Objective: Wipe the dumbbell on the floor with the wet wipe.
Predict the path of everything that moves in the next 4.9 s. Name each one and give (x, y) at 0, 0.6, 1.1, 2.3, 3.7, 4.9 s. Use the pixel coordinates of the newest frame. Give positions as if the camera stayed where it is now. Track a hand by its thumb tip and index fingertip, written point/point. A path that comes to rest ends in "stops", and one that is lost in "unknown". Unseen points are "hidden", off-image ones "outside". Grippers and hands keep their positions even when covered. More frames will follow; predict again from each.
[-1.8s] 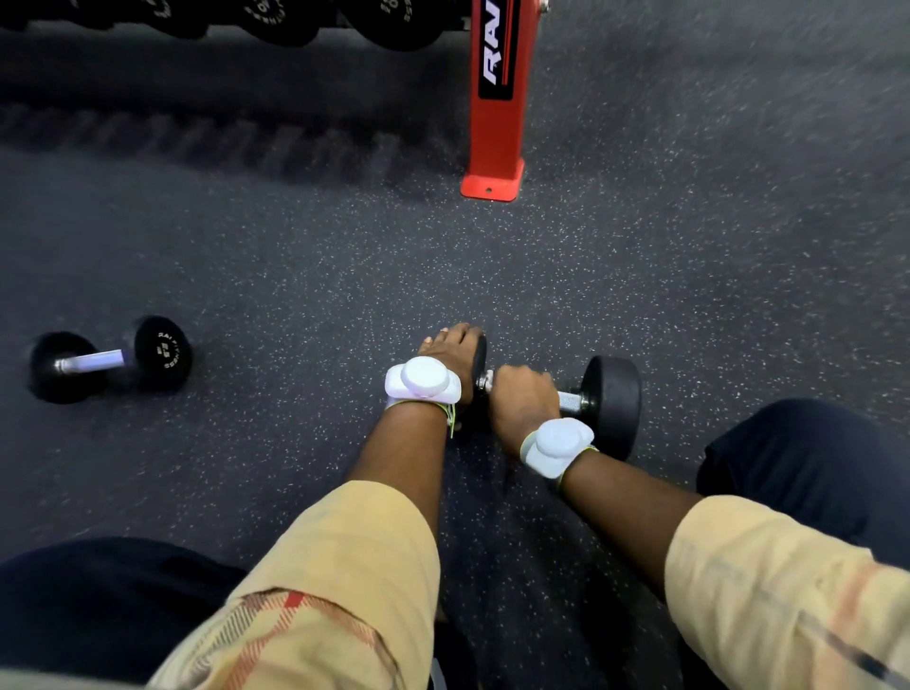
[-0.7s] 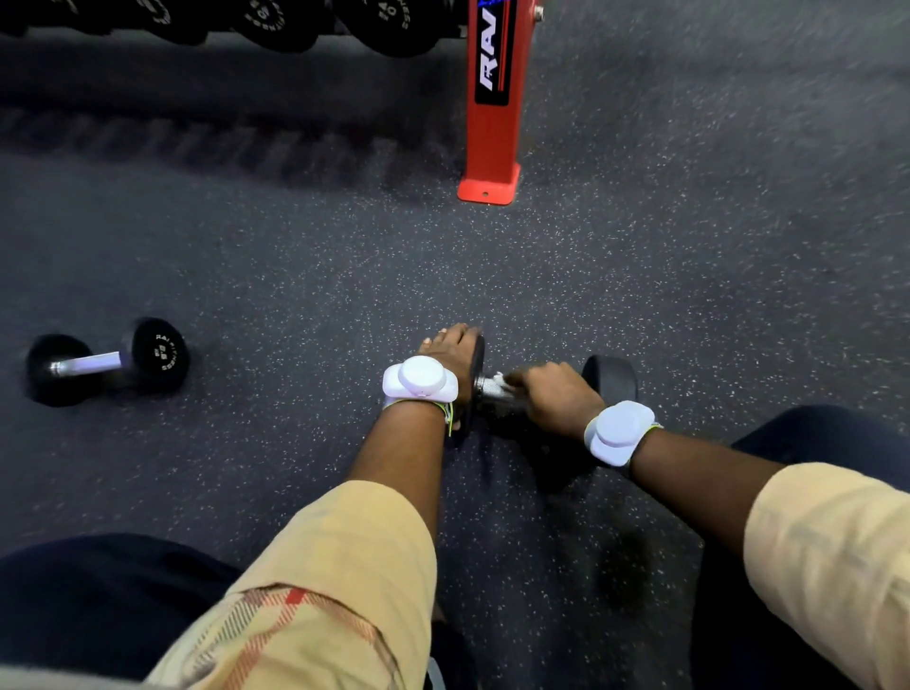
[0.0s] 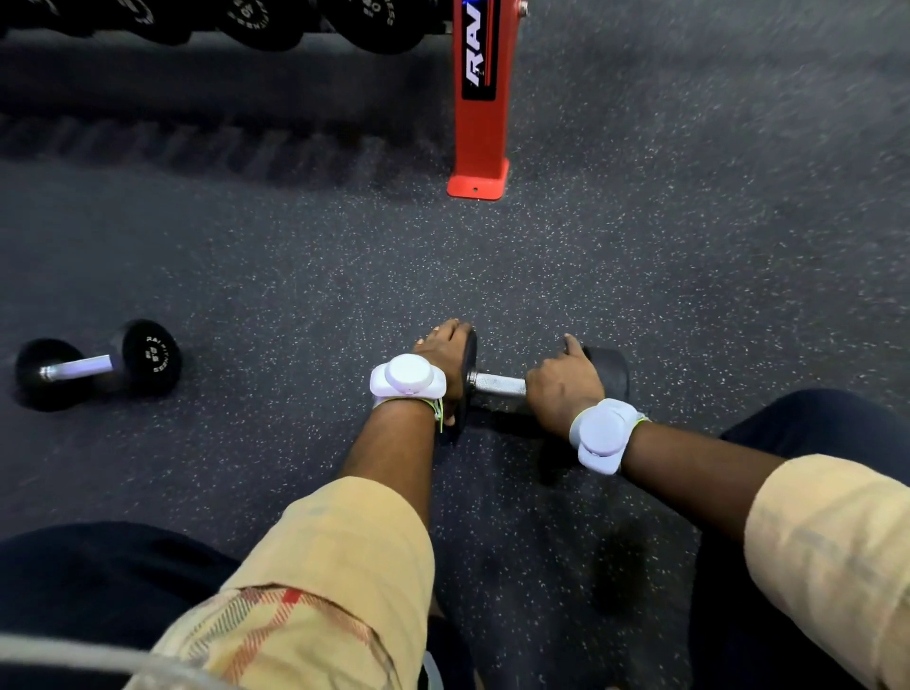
white wet wipe: hidden hidden (482, 378) (502, 401) hidden hidden
right hand: (543, 379)/(544, 391) (545, 377)/(551, 393) (485, 375)/(487, 376) (485, 397)/(478, 388) (550, 368)/(547, 368) (530, 386)/(525, 383)

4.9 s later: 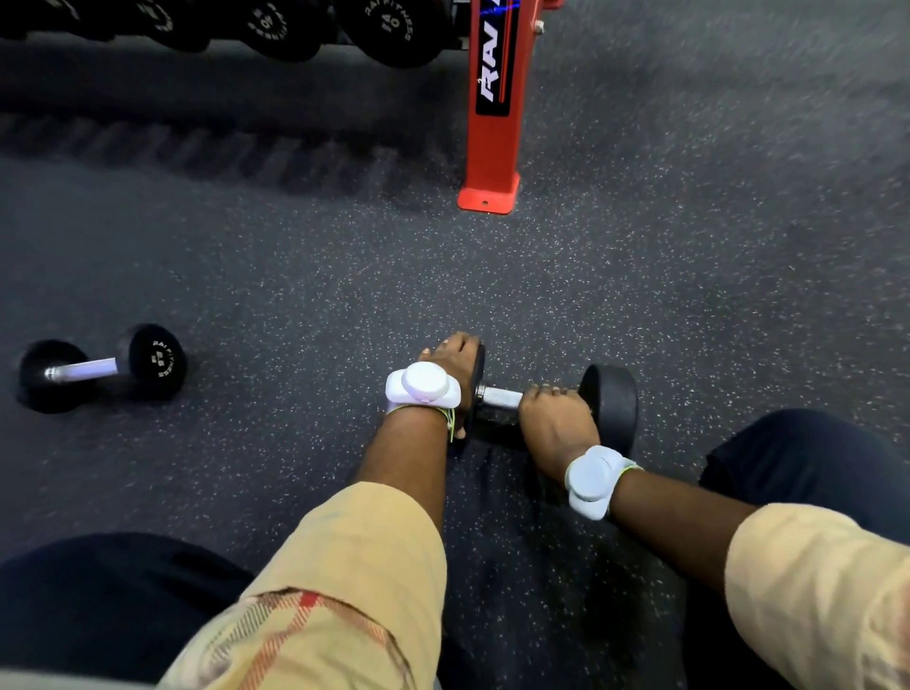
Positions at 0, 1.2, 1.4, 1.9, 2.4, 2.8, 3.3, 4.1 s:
white wet wipe: hidden (502, 388) (492, 361) (289, 226) hidden hidden hidden outside
left hand: (456, 432)/(474, 354) (462, 415)/(475, 344) (465, 423)/(471, 336) (246, 254)/(269, 236) unknown
right hand: (538, 404)/(533, 401) (506, 411)/(501, 391) (505, 372)/(501, 363) (333, 203)/(313, 215) unknown

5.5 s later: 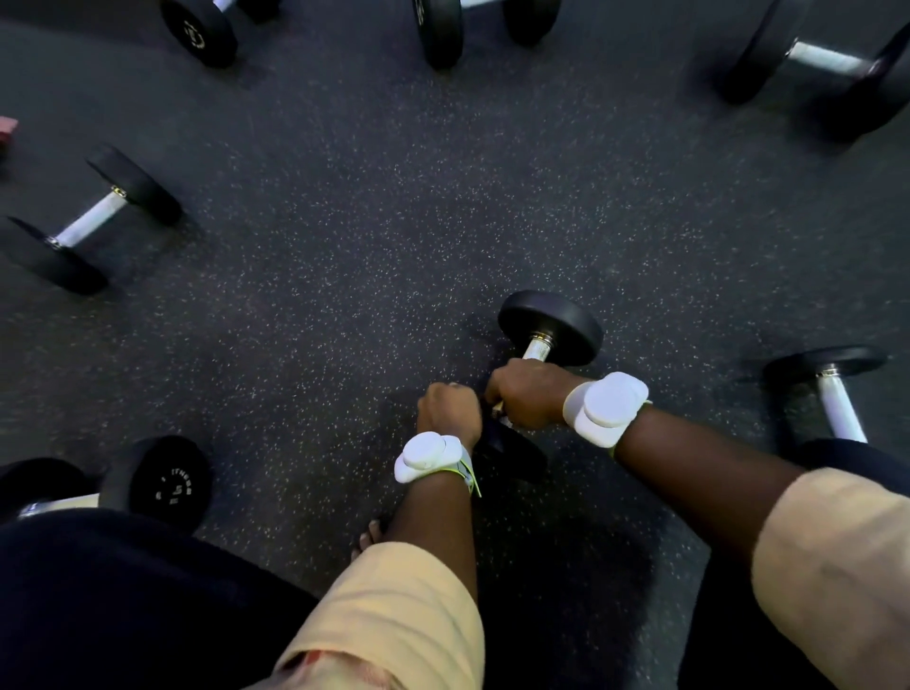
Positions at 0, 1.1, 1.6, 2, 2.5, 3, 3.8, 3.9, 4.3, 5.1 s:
white wet wipe: (499, 411) hidden (527, 397) (503, 390) (502, 395) (525, 349) (541, 352) (557, 360) (544, 343) hidden
left hand: (448, 399)/(452, 403) (456, 398)/(461, 402) (454, 396)/(458, 398) (459, 394)/(454, 400) (463, 398)/(464, 399) (461, 392)/(460, 407) (455, 392)/(460, 404) (456, 388)/(457, 404) stops
right hand: (507, 405)/(484, 404) (512, 420)/(517, 420) (531, 392)/(531, 390) (519, 398)/(501, 383) (526, 390)/(496, 380) (552, 372)/(527, 345) (561, 372)/(547, 357) (569, 378)/(556, 360) (539, 357)/(542, 363) (543, 360)/(548, 366)

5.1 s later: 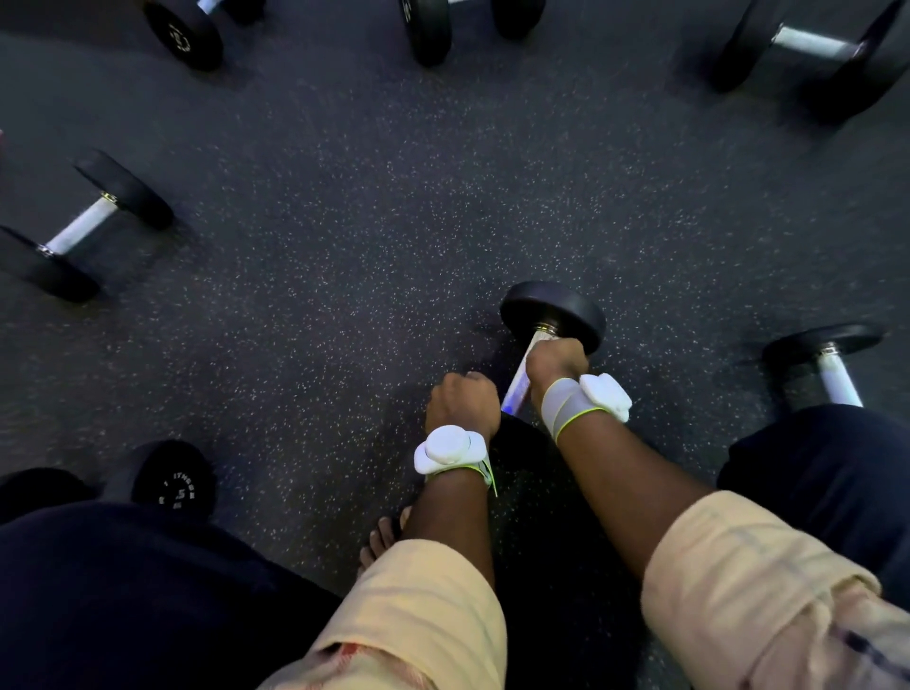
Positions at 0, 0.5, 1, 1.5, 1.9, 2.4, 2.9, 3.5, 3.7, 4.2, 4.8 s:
white wet wipe: hidden hidden (546, 333) (537, 396) (540, 391) (537, 331) (521, 373) (538, 349) (522, 376) (509, 385) (527, 402)
right hand: (546, 350)/(550, 355) (532, 368)/(531, 376) (541, 356)/(545, 352) (537, 394)/(532, 398) (539, 395)/(533, 395) (545, 344)/(542, 340) (552, 377)/(507, 365) (559, 372)/(514, 353) (544, 374)/(507, 364) (543, 383)/(494, 376) (531, 408)/(525, 407)

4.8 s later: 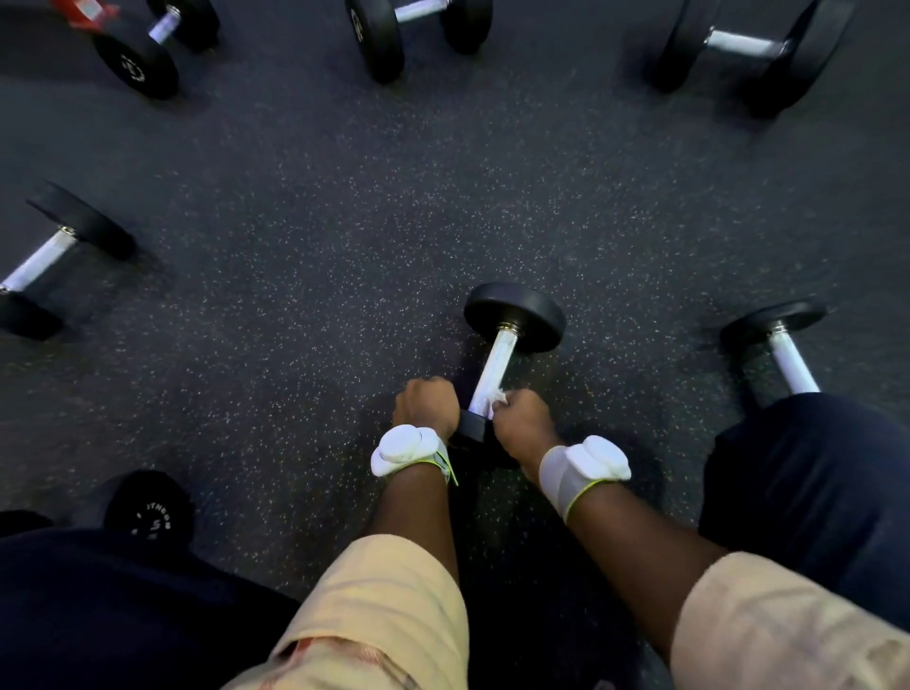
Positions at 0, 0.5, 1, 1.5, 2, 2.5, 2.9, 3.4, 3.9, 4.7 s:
white wet wipe: (498, 401) (499, 408) (593, 313) (820, 258) (849, 332) (790, 330) hidden hidden hidden hidden
left hand: (431, 390)/(430, 403) (431, 393)/(428, 400) (535, 296)/(532, 305) (790, 261)/(784, 260) (793, 306)/(790, 291) (802, 313)/(798, 310) (794, 314)/(795, 311) (797, 314)/(795, 313) (800, 312)/(797, 313) (805, 309)/(796, 314)
right hand: (501, 407)/(496, 406) (501, 416)/(504, 429) (599, 312)/(581, 318) (822, 263)/(831, 261) (859, 339)/(848, 342) (792, 342)/(797, 332) (804, 344)/(796, 342) (809, 351)/(798, 357) (811, 361)/(800, 369) (829, 381)/(829, 393)

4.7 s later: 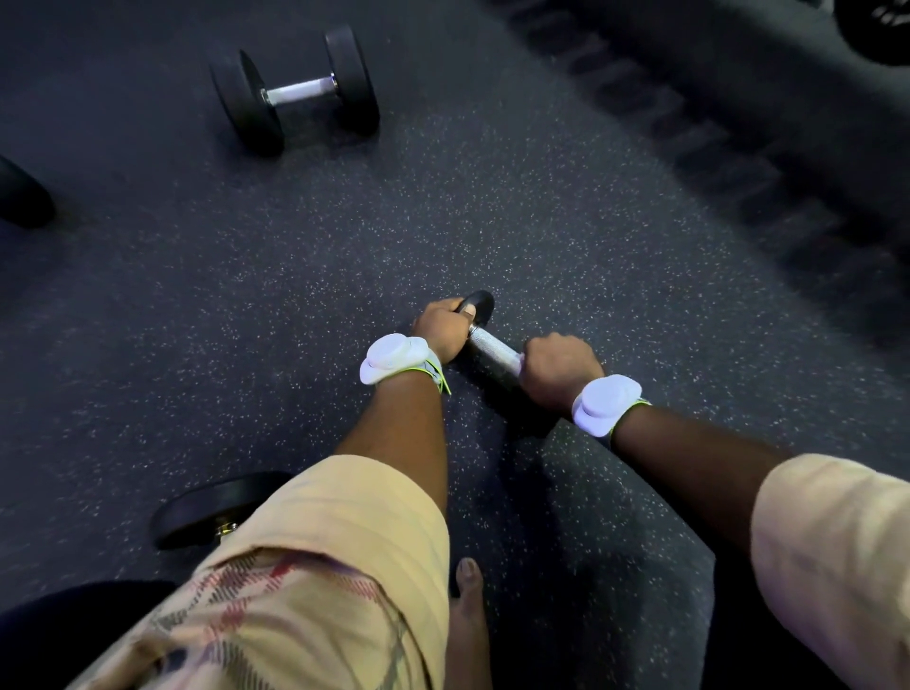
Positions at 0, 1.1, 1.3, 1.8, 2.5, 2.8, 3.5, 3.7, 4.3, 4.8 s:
white wet wipe: hidden (490, 311) (477, 333) (492, 347) (536, 350) (558, 351) (482, 350) (479, 347) hidden hidden
right hand: (524, 357)/(535, 360) (505, 319)/(504, 317) (477, 366)/(477, 349) (495, 375)/(491, 361) (540, 401)/(539, 394) (561, 341)/(546, 354) (495, 335)/(500, 339) (494, 329)/(498, 334) (512, 359)/(511, 359) (503, 344)/(501, 352)

